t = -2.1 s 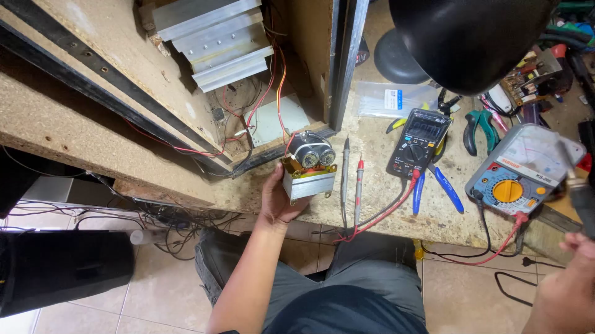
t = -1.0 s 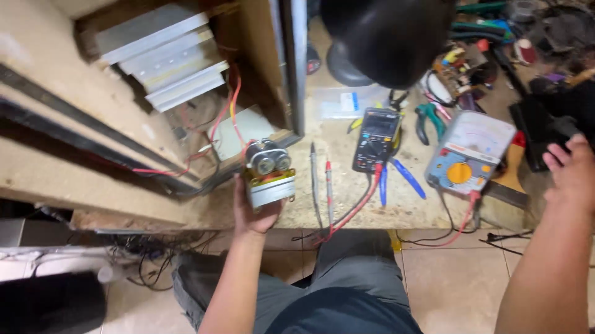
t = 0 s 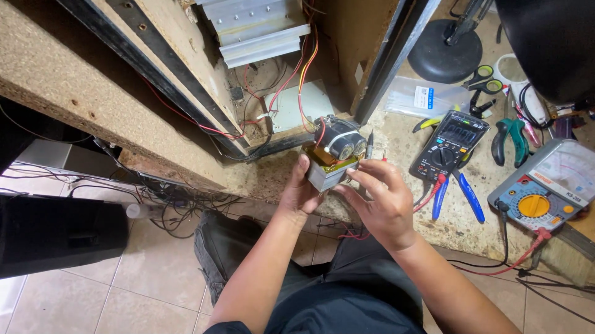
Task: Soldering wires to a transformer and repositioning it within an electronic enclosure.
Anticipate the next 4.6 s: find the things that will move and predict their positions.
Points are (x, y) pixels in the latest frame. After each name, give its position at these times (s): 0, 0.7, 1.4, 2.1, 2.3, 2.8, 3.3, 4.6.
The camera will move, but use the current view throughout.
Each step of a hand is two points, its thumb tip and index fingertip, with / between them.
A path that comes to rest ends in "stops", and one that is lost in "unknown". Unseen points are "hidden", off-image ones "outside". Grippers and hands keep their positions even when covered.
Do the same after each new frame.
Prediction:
transformer with two capacitors: (333, 156) (328, 143) (334, 142) (337, 141) (335, 141) (335, 143) (328, 141) (326, 137)
left hand: (307, 151)/(332, 139) (294, 133)/(333, 136) (302, 136)/(331, 135) (310, 136)/(333, 132) (309, 136)/(331, 131) (309, 137)/(332, 131) (301, 135)/(329, 134) (294, 129)/(332, 130)
right hand: (341, 183)/(351, 169) (337, 170)/(338, 153) (338, 169)/(335, 151) (341, 168)/(345, 143) (342, 168)/(345, 142) (342, 169)/(347, 144) (339, 167)/(353, 157) (341, 160)/(351, 148)

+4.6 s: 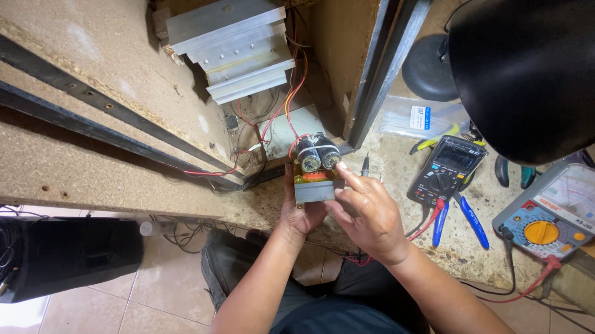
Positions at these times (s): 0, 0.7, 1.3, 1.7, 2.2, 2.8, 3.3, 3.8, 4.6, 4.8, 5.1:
transformer with two capacitors: (315, 172) (331, 173) (331, 172) (330, 173) (326, 175) (321, 171) (320, 171) stops
left hand: (286, 161)/(325, 158) (304, 170)/(325, 164) (309, 169)/(324, 162) (307, 170)/(322, 162) (300, 170)/(323, 162) (297, 168)/(318, 159) (295, 166)/(319, 157) stops
right hand: (328, 198)/(335, 190) (342, 197)/(338, 184) (340, 199)/(333, 184) (337, 201)/(331, 183) (337, 202)/(333, 185) (332, 200)/(333, 177) (327, 200)/(329, 176) (329, 203)/(328, 180) (327, 202)/(328, 180) (328, 203)/(330, 181) (330, 205)/(339, 180)

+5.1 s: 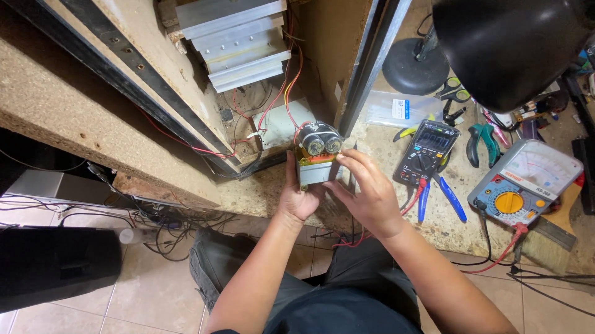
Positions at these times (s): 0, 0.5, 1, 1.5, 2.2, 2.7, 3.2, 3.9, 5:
transformer with two capacitors: (317, 156) (334, 159) (322, 158) (319, 155) (319, 152) (321, 156) (317, 149) stops
left hand: (291, 150)/(316, 145) (313, 154)/(322, 158) (324, 189)/(307, 166) (316, 174)/(303, 174) (313, 167)/(297, 162) (318, 183)/(301, 165) (313, 176)/(293, 155) (309, 150)/(295, 131) (258, 221)/(255, 229)
right hand: (329, 181)/(338, 155) (344, 184)/(345, 171) (335, 181)/(332, 167) (334, 176)/(329, 157) (328, 173)/(337, 145) (332, 179)/(345, 154) (328, 173)/(340, 148) (329, 174)/(342, 148) outside

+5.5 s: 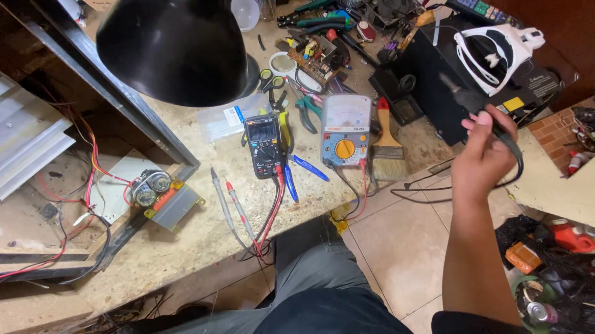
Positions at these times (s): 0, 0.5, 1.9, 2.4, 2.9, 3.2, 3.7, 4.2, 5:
soldering iron: (472, 102) (429, 129) (207, 183) (202, 183) (202, 184) (210, 197) (200, 211) (195, 213) (188, 216)
right hand: (476, 113)/(477, 107) (430, 131)/(428, 124) (209, 186)/(209, 176) (203, 183)/(205, 176) (205, 184)/(206, 177) (215, 201)/(216, 189) (209, 223)/(202, 215) (205, 225)/(196, 219) (198, 229)/(189, 221)

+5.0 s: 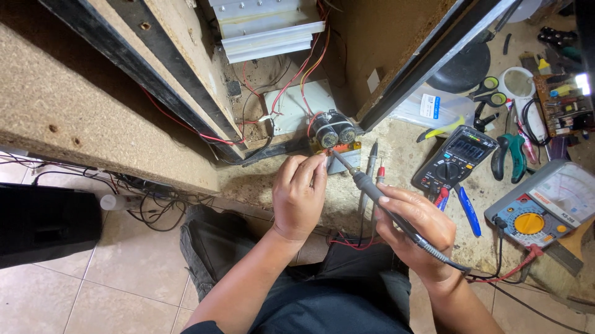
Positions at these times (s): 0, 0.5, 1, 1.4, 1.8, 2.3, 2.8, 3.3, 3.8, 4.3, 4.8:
soldering iron: (375, 193) (375, 194) (382, 195) (373, 196) (373, 196) (401, 213) (394, 228) (419, 209) (392, 211) (386, 200) (386, 200)
thin solder wire: (328, 153) (329, 152) (317, 153) (323, 150) (324, 152) (347, 198) (371, 249) (321, 195) (324, 165) (326, 160) (327, 161)
left hand: (321, 159)/(324, 157) (322, 158)/(324, 156) (309, 170)/(312, 156) (306, 171)/(316, 151) (306, 167)/(317, 152) (336, 211)/(336, 195) (368, 252)/(354, 238) (321, 205)/(320, 200) (314, 172)/(313, 171) (315, 167)/(315, 167) (317, 167)/(317, 168)
right hand: (377, 212)/(381, 202) (377, 213)/(381, 204) (382, 211)/(391, 204) (375, 213)/(379, 206) (375, 213)/(380, 206) (403, 248)/(413, 234) (384, 261)/(388, 259) (404, 243)/(407, 233) (397, 237)/(401, 224) (386, 221)/(389, 210) (388, 221)/(392, 210)

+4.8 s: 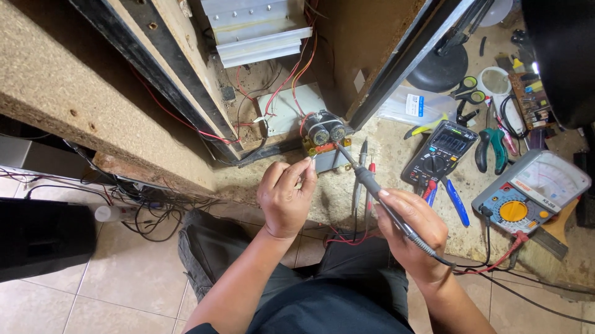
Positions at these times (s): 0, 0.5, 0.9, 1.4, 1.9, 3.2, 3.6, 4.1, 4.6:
soldering iron: (375, 188) (379, 184) (377, 185) (377, 186) (378, 186) (375, 186) (384, 194) (364, 189) (361, 188)
right hand: (378, 208)/(381, 198) (385, 202)/(391, 188) (382, 204)/(388, 190) (381, 205)/(387, 191) (383, 204)/(389, 190) (380, 207)/(386, 192) (388, 215)/(396, 202) (368, 211)/(374, 198) (366, 210)/(370, 198)

